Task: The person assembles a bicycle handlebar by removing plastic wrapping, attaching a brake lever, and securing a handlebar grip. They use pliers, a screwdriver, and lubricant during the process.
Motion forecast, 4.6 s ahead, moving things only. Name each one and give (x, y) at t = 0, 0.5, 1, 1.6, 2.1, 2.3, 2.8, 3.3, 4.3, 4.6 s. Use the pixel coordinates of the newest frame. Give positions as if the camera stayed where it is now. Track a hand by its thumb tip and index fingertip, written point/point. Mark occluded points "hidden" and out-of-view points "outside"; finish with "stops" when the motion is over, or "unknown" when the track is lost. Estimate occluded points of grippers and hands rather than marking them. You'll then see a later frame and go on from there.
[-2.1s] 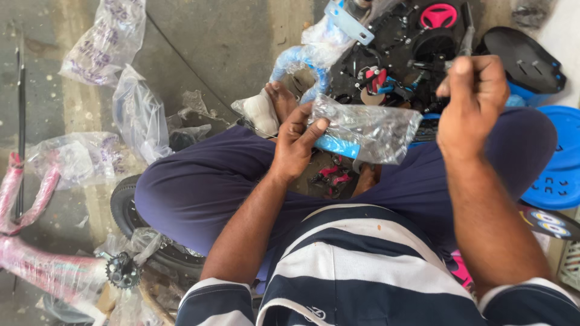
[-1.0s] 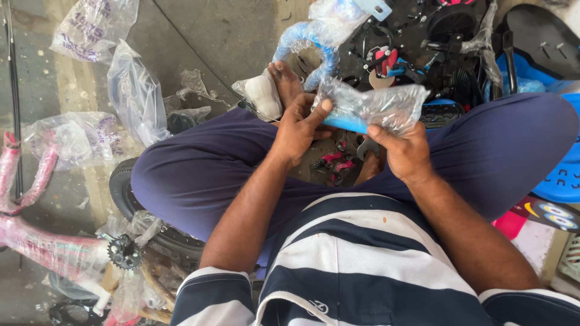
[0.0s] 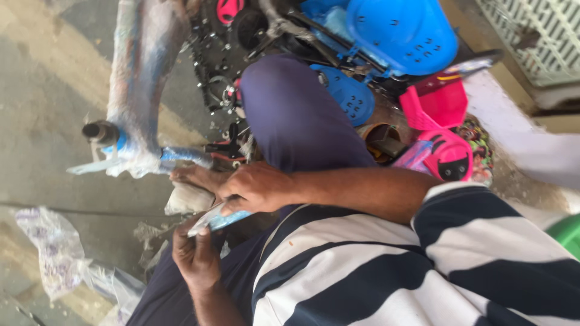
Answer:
blue handlebar grip in clear plastic: (227, 217) (226, 212) (206, 212) (228, 220) (247, 226) (240, 220) (241, 253) (229, 234) (207, 203) (201, 200)
brown lubricant can: (382, 140) (382, 140) (382, 140) (382, 140) (382, 140) (382, 140) (382, 140) (382, 140) (355, 135) (348, 136)
left hand: (204, 224)/(202, 214) (206, 220)/(205, 215) (178, 222)/(173, 219) (224, 227)/(233, 225) (242, 236)/(241, 229) (239, 235)/(241, 239) (242, 255)/(250, 256) (257, 243)/(247, 222) (202, 207)/(204, 200) (197, 203)/(197, 202)
right hand: (227, 214)/(228, 204) (237, 208)/(247, 196) (214, 198)/(218, 190) (219, 214)/(213, 211) (240, 223)/(234, 219) (230, 207)/(218, 201) (248, 242)/(251, 229) (261, 233)/(276, 243) (356, 165)/(362, 118) (352, 157)/(347, 121)

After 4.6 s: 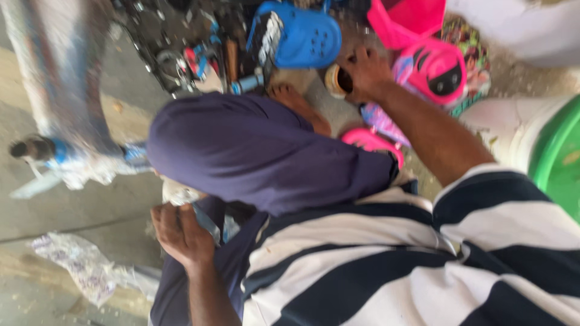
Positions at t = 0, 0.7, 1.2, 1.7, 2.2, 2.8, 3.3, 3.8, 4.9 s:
blue handlebar grip in clear plastic: (186, 197) (196, 216) (220, 217) (211, 208) (57, 154) (74, 138) (48, 131) (52, 178) (186, 252)
brown lubricant can: (339, 81) (362, 125) (362, 125) (362, 125) (362, 125) (362, 125) (362, 125) (362, 125) hidden
blue backrest on black carrier frame: outside outside outside (290, 62) (356, 34) stops
blue plastic-wrapped seat cushion: outside outside outside outside (334, 17) (314, 7) stops
left hand: (182, 202)/(183, 200) (169, 221)/(165, 213) (199, 219)/(197, 207) (194, 211)/(189, 197) outside (9, 137)/(20, 134) outside (19, 190)/outside (177, 270)/(163, 262)
right hand: (350, 103)/(338, 60) (349, 127)/(351, 97) outside (329, 110)/(333, 74) (310, 63)/(320, 34) outside outside outside unknown

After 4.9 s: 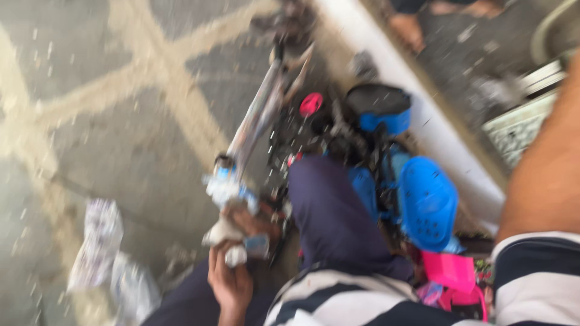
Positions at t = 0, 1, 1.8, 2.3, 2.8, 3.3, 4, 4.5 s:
blue handlebar grip in clear plastic: (254, 246) (249, 269) (245, 267) (204, 246) (240, 208) (253, 207) (254, 215) (208, 252)
orange-handled scissors: hidden (341, 119) (281, 237) (287, 227) (269, 247) (258, 238) (267, 242) (296, 192)
left hand: (237, 255)/(237, 242) (222, 271)/(224, 265) (218, 257)/(224, 239) (193, 248)/(189, 240) (229, 228)/(223, 224) (230, 232)/(227, 214) (234, 240)/(233, 235) (199, 278)/(196, 273)

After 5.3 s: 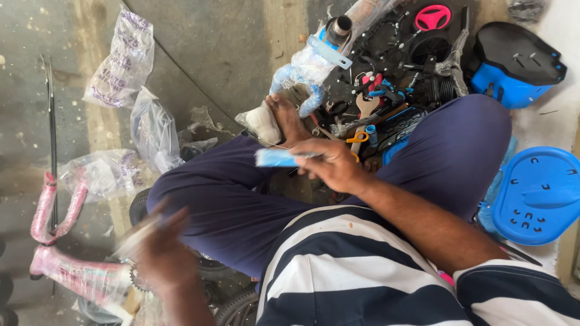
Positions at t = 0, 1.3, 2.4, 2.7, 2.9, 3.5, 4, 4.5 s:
blue handlebar grip in clear plastic: (281, 158) (325, 142) (333, 143) (317, 153) (319, 157) (301, 150) (321, 150) (337, 179)
thin screwdriver: hidden (411, 74) (365, 127) (342, 159) (337, 168) (354, 165) (335, 168) (362, 162)
left hand: (154, 233)/(162, 221) (330, 154)/(328, 147) (336, 159)/(342, 138) (323, 167)/(332, 163) (322, 173)/(328, 169) (320, 164)/(310, 151) (331, 174)/(323, 125) (339, 191)/(334, 155)
right hand: (300, 161)/(291, 153) (401, 86)/(399, 85) (365, 129)/(367, 124) (357, 160)/(352, 163) (364, 169)/(354, 169) (390, 143)/(367, 152) (337, 202)/(332, 161) (458, 154)/(370, 168)

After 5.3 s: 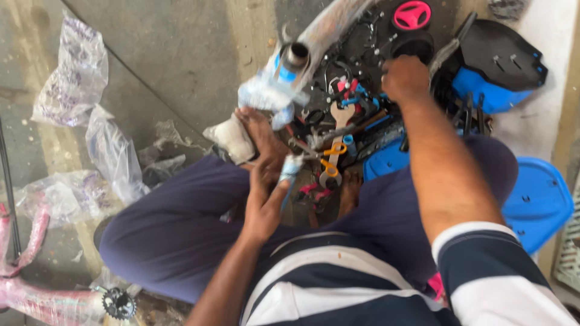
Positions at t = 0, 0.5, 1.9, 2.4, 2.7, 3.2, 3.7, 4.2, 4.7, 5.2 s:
blue handlebar grip in clear plastic: (289, 172) (293, 182) (326, 186) (297, 169) (309, 172) (309, 176) (304, 178) (317, 173) (316, 164) (297, 143)
left hand: (287, 183)/(269, 156) (281, 188)/(272, 181) (306, 202)/(305, 185) (288, 190)/(300, 166) (305, 196)/(310, 171) (303, 200)/(309, 172) (315, 202)/(308, 185) (302, 198)/(311, 182) (312, 176)/(307, 170) (299, 165)/(287, 143)
right hand: (378, 78)/(380, 67) (371, 71)/(374, 73) (310, 211)/(293, 158) (324, 199)/(318, 167) (314, 205)/(317, 187) (306, 216)/(307, 203) (390, 175)/(352, 169) (357, 239)/(342, 135) (305, 253)/(299, 196) (359, 111)/(373, 93)

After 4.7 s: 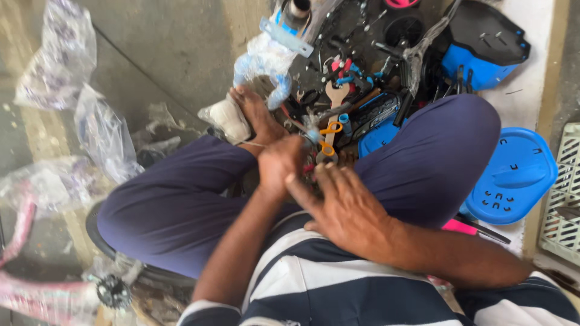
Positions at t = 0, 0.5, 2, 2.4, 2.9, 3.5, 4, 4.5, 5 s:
blue handlebar grip in clear plastic: (311, 139) (289, 121) (326, 146) stops
black handlebar with plastic wrap: (414, 54) (414, 54) (391, 55) (414, 39) (423, 35) (280, 182) (199, 241) (236, 276) (216, 246)
blue and black brake lever: (354, 70) (344, 63) (297, 113) (303, 123) (289, 115) (289, 111) (236, 188) hidden hidden
blue and black brake lever: (344, 80) (344, 80) (344, 80) (344, 80) (344, 80) (344, 80) (328, 45) (391, 102) (387, 134)
left hand: (307, 149)/(302, 144) (293, 141)/(280, 121) (290, 130)/(279, 115) (293, 133)/(283, 117) (283, 126)/(297, 117) (277, 156)/(280, 129) (220, 180)/(257, 148) (284, 242)/(267, 200) (322, 240)/(299, 219)
right hand: (306, 222)/(296, 163) (349, 83)/(362, 65) (341, 96)/(353, 86) (364, 70)/(377, 53) (411, 57)/(412, 56) (315, 212)/(317, 181) (328, 106)/(270, 105) (369, 155)/(353, 146) (365, 179)/(350, 194)

